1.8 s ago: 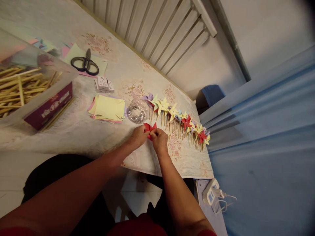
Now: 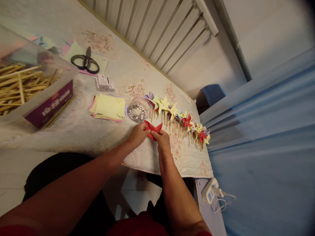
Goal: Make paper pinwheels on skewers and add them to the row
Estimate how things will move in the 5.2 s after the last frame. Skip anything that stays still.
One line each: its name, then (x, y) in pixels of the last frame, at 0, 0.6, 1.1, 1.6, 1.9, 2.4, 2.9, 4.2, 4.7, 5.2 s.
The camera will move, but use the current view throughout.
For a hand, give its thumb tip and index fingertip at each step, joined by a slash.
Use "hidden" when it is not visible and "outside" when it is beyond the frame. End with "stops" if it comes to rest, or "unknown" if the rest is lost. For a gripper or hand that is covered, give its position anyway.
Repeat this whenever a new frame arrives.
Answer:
red paper pinwheel: (153, 129) (153, 130) (154, 131) (150, 136) (145, 137) (130, 146) (109, 158) (82, 192) (83, 191) (85, 189)
left hand: (149, 131)/(148, 131) (150, 132)/(149, 132) (153, 133)/(154, 130) (150, 137)/(150, 133) (146, 138)/(145, 133) (131, 147)/(130, 140) (109, 160)/(111, 151) (84, 187)/(78, 184) (85, 186)/(79, 183) (86, 185)/(80, 182)
right hand: (151, 131)/(152, 133) (151, 131)/(152, 133) (155, 133)/(154, 133) (160, 144)/(157, 144) (159, 143)/(156, 143) (159, 143)/(156, 144) (159, 143)/(156, 144) (63, 125)/(55, 120) (63, 126)/(55, 120) (62, 126)/(56, 122)

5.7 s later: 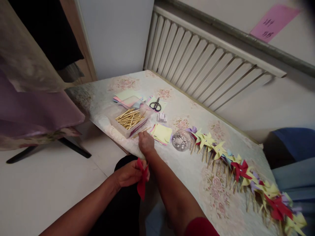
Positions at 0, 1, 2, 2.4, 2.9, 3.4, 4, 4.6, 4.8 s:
red paper pinwheel: (142, 178) (145, 178) (146, 176) (146, 176) (149, 174) (149, 170) stops
wooden skewer: hidden hidden (147, 137) (148, 141) (175, 163) (183, 168) stops
left hand: (143, 175)/(141, 172) (144, 175)/(143, 172) (145, 175)/(145, 171) (145, 175)/(146, 172) (147, 173)/(150, 168) (148, 171)/(149, 166) stops
right hand: (140, 137)/(139, 136) (139, 144)/(140, 143) (149, 151)/(148, 148) (154, 153)/(152, 151) (185, 178)/(180, 172) (188, 181)/(187, 175) (187, 179)/(186, 177) stops

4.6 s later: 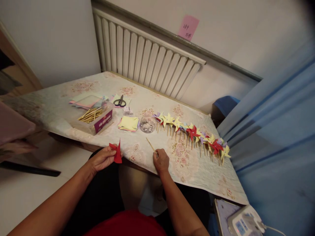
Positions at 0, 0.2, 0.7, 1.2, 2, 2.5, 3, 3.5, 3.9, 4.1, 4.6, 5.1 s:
red paper pinwheel: (117, 153) (117, 153) (117, 153) (117, 153) (118, 153) (133, 146) (156, 143) (155, 142) (155, 141) (154, 140) (155, 139) (155, 137)
wooden skewer: (152, 146) (152, 145) (151, 145) (152, 146) (151, 146) (152, 146) hidden hidden hidden hidden (166, 143) (165, 139)
left hand: (116, 152)/(118, 150) (116, 152)/(118, 149) (116, 152)/(118, 150) (116, 152)/(117, 150) (117, 153)/(118, 151) (132, 147)/(133, 145) (154, 142)/(155, 141) (154, 140)/(154, 139) (153, 139)/(154, 139) (153, 139)/(153, 138) (154, 137)/(154, 137) (154, 136)/(155, 135)
right hand: (156, 153)/(155, 153) (157, 153)/(155, 153) (157, 153)/(155, 153) (157, 153)/(155, 153) (157, 153)/(155, 153) (157, 153)/(155, 153) (157, 154)/(155, 154) (155, 151)/(155, 152) (150, 142)/(151, 136) (151, 144)/(152, 138) (166, 144)/(166, 142) (165, 141)/(166, 138)

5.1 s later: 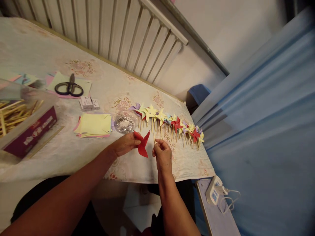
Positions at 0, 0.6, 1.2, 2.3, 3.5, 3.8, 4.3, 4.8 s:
wooden skewer: (155, 142) (151, 144) (152, 147) (153, 155) (153, 157) stops
right hand: (155, 145)/(155, 141) (151, 146)/(153, 142) (152, 144)/(151, 140) (153, 143)/(155, 148) stops

